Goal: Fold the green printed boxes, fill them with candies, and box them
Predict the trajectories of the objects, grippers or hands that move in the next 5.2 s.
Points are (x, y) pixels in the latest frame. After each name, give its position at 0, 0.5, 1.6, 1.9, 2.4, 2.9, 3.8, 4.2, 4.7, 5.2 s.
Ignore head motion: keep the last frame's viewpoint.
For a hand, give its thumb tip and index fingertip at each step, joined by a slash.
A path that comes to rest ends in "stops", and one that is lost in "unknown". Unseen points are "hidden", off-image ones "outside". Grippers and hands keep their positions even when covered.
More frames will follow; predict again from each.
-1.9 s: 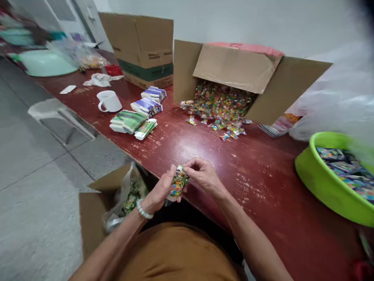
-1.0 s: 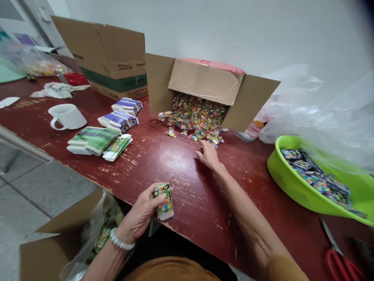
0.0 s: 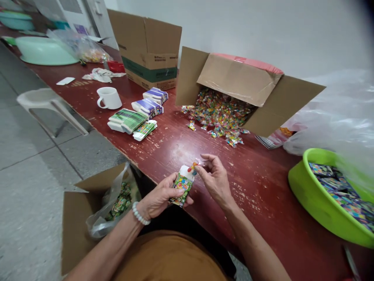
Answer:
green printed candy box: (182, 187) (181, 191) (176, 196) (171, 200) hidden hidden hidden hidden hidden hidden
stack of flat green boxes: (131, 122) (131, 122) (131, 122) (131, 122) (131, 122) (131, 122) (131, 122) (134, 127) (134, 133) (135, 134)
thin pile of flat green boxes: (145, 130) (145, 130) (145, 130) (145, 130) (145, 130) (145, 130) (146, 127) (137, 132) stops
left hand: (188, 192)/(190, 181) (188, 195)/(191, 180) (174, 170)/(191, 172) (179, 175)/(188, 174) (108, 179)/(111, 174) (144, 141)/(142, 133) (142, 133)/(139, 130) (120, 116)/(121, 112) (127, 120)/(125, 115) (130, 121)/(124, 114)
right hand: (196, 167)/(199, 159) (190, 176)/(188, 180) (181, 180)/(183, 185) (172, 203)/(175, 186) (185, 185)/(189, 172) (185, 185)/(183, 183) (186, 183)/(184, 179) (151, 120)/(147, 116) (138, 120)/(135, 111) (139, 121)/(137, 110)

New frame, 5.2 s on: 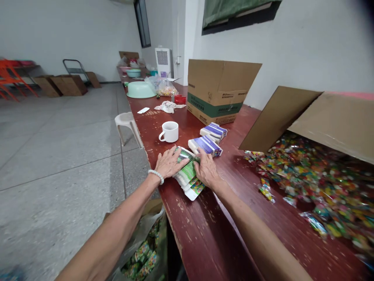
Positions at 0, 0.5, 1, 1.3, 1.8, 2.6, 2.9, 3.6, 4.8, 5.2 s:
stack of flat green boxes: (188, 174) (188, 175) (187, 179) (189, 186) (203, 215) outside outside outside outside outside
stack of flat green boxes: (183, 158) (184, 158) (181, 161) (181, 161) (181, 156) (187, 167) (188, 168) (192, 171) stops
thin pile of flat green boxes: (196, 188) (196, 188) (196, 188) (196, 197) (216, 236) outside outside outside outside outside
white paper band: hidden hidden hidden hidden (189, 178) (207, 208) (231, 230) (235, 226) (256, 242) (266, 265)
left hand: (188, 160)/(182, 149) (183, 160)/(182, 149) (182, 161)/(183, 148) (182, 160)/(182, 144) (183, 153)/(178, 139) (187, 167)/(188, 157) unknown
right hand: (196, 162)/(197, 148) (196, 164)/(193, 161) (187, 163)/(192, 166) (182, 176)/(188, 172) (198, 204)/(199, 192) outside/(228, 243) outside/(243, 258) outside/(244, 255) outside outside

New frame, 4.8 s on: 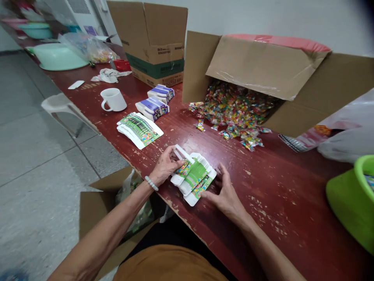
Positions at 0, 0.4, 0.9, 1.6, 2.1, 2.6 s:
stack of flat green boxes: (192, 176) (194, 179) (196, 183) (198, 187) (201, 188) (195, 178)
white paper band: (184, 154) (188, 161) (188, 156) (201, 173) (205, 182) (183, 162)
left hand: (186, 161)/(181, 151) (190, 168)/(181, 154) (195, 174)/(184, 160) (199, 178)/(191, 167) (201, 183)/(193, 171) (182, 157)/(184, 158)
right hand: (199, 192)/(219, 163) (204, 181)/(215, 166) (206, 183)/(216, 169) (201, 180)/(209, 169) (201, 186)/(211, 169) (197, 175)/(208, 157)

